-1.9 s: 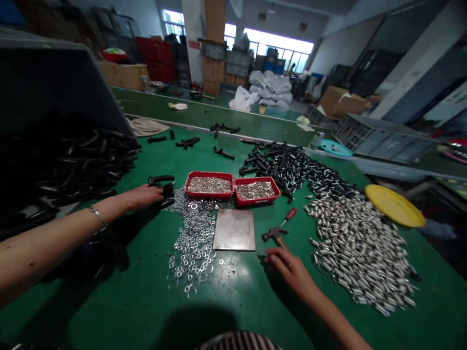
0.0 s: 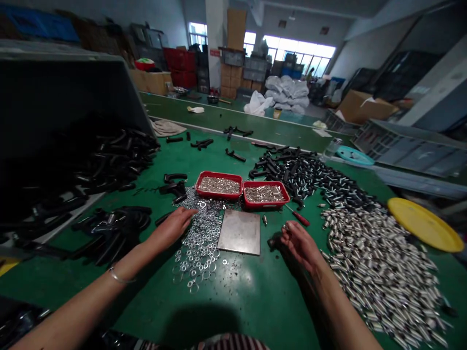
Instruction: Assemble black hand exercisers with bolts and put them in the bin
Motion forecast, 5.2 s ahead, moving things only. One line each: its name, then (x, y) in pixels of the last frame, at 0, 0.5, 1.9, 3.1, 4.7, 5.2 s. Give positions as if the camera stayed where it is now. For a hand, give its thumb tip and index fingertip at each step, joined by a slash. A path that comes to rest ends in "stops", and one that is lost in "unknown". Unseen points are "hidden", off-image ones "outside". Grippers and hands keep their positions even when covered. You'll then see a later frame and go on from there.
curved black handle: (163, 218) (163, 218) (232, 241) (212, 220) (251, 245) (241, 239)
steel spring: (286, 229) (246, 244) (251, 234) (215, 209) (252, 223) (234, 215)
left hand: (193, 219)/(199, 217) (244, 241)/(243, 238) (240, 240)/(238, 229) (219, 210)/(223, 212) (259, 226)/(257, 234) (242, 214)/(242, 219)
right hand: (288, 226)/(286, 224) (252, 242)/(251, 240) (251, 236)/(252, 232) (238, 213)/(238, 214) unknown

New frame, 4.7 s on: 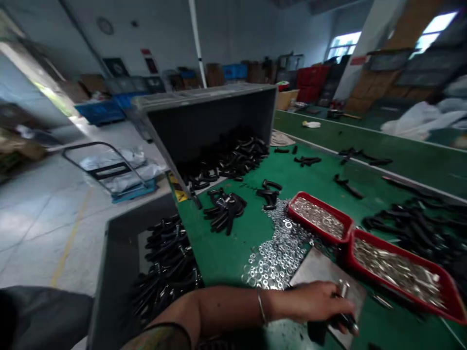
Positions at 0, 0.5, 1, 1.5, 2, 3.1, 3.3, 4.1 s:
curved black handle: (336, 323) (320, 299) (318, 306) (323, 290) (325, 294) (312, 270) stops
steel spring: (343, 290) (321, 263) (326, 270) (330, 279) (326, 272) (341, 286) stops
left hand: (360, 307)/(350, 313) (342, 276)/(334, 279) (349, 287)/(341, 290) (343, 292)/(335, 291) (340, 288)/(338, 290) (363, 262)/(361, 262) (360, 253)/(362, 257) (340, 266)/(337, 267)

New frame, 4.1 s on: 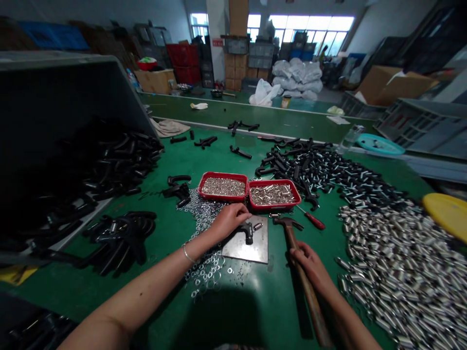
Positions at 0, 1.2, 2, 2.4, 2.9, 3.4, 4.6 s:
curved black handle: (241, 229) (246, 236) (244, 241) (249, 237) (257, 233) (255, 266) (255, 280)
black handle with hooked head: hidden hidden hidden (275, 168) (211, 164) (213, 210) (252, 265)
steel spring: (258, 227) (252, 233) (261, 249) (268, 239) (278, 224) (261, 232) hidden
wooden-handled claw hammer: (300, 264) (292, 244) (302, 251) stops
left hand: (250, 215)/(250, 216) (256, 252)/(251, 217) (268, 171)/(276, 173) (271, 173)/(274, 171) (208, 168)/(203, 162) (212, 212)/(212, 206) (250, 265)/(249, 258)
right hand: (292, 249)/(292, 246) (287, 246)/(288, 231) (263, 249)/(263, 243) unknown

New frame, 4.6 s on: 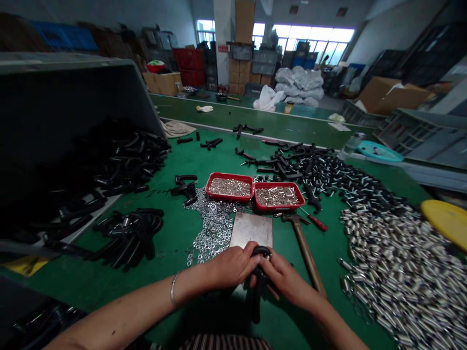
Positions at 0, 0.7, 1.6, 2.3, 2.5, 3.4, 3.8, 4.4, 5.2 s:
curved black handle: (261, 277) (245, 243) (245, 243) (245, 243) (245, 243) (251, 238) (251, 235) (241, 243) (239, 244)
black handle with hooked head: (258, 262) (242, 228) (251, 222) (252, 220) (252, 220) (250, 223) (250, 223) (257, 242) (255, 243)
steel spring: hidden (256, 228) (256, 228) (256, 228) (256, 228) (257, 227) (258, 228) (245, 224) (245, 224)
wooden-handled claw hammer: (307, 255) (307, 255) (307, 255) (307, 255) (307, 255) (281, 238) (303, 266) (294, 279) (294, 279)
red-handled screwdriver: (315, 221) (315, 221) (315, 221) (315, 221) (315, 221) (315, 221) (315, 221) (316, 218) (275, 214)
left hand: (258, 262)/(257, 255) (266, 195)/(265, 197) (249, 219)/(250, 219) (250, 224)/(249, 227) (250, 224)/(249, 227) (252, 242)/(250, 220) (252, 236)/(249, 213) (243, 232)/(245, 224) (247, 231)/(244, 220)
right hand: (258, 256)/(251, 258) (273, 195)/(275, 198) (277, 220)/(274, 219) (263, 219)/(261, 222) (271, 223)/(271, 221) (281, 244)/(274, 225) (300, 256)/(293, 252) (320, 229)/(322, 225) (267, 213)/(267, 213)

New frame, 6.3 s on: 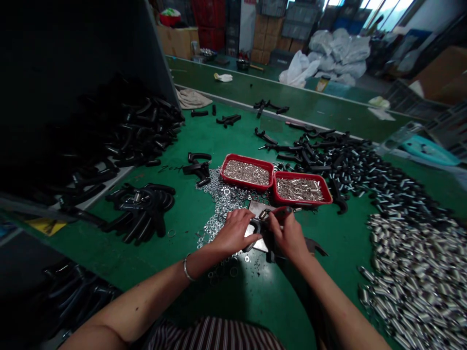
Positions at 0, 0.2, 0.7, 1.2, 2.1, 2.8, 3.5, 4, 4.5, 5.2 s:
red-handled screwdriver: (282, 211) (277, 205) (294, 217) (276, 223) (303, 210) hidden hidden (333, 246) stops
left hand: (260, 236)/(257, 219) (260, 236)/(257, 220) (260, 236)/(257, 219) (259, 236)/(257, 220) (260, 238)/(256, 220) (239, 171)/(238, 172) (240, 192)/(238, 192) (234, 218)/(235, 218) (239, 223)/(240, 222) (262, 226)/(262, 226)
right hand: (271, 213)/(275, 212) (270, 210)/(274, 212) (284, 216)/(287, 215) (268, 227)/(269, 224) (297, 219)/(296, 220) (261, 179)/(262, 181) (269, 180)/(268, 182) (269, 226)/(267, 228) (266, 227)/(264, 231) (315, 284)/(314, 268)

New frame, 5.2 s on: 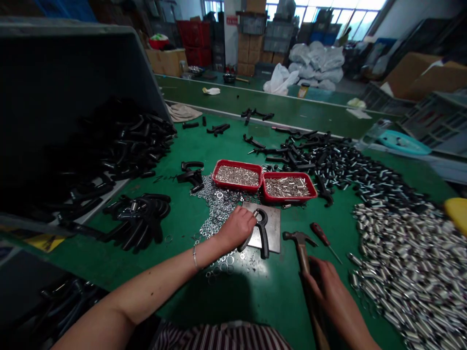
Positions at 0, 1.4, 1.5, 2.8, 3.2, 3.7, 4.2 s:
black handle with hooked head: (264, 236) (263, 237) (263, 237) (264, 238) (262, 239) (263, 240) (253, 247)
steel spring: (254, 214) (254, 214) (254, 214) (256, 215) (253, 216) (255, 221) (257, 227)
wooden-handled claw hammer: (307, 275) (301, 249) (304, 253) (303, 239) (283, 221) (283, 243) hidden
left hand: (254, 223)/(254, 223) (229, 171)/(231, 172) (235, 174)/(237, 175) (255, 216)/(257, 210) (254, 232)/(257, 224) (254, 238)/(245, 231) (240, 241)/(239, 235)
right hand: (307, 272)/(305, 258) (296, 252)/(296, 261) (300, 254)/(294, 259) (297, 247)/(294, 247) (283, 225)/(287, 232) (284, 245)/(288, 253) unknown

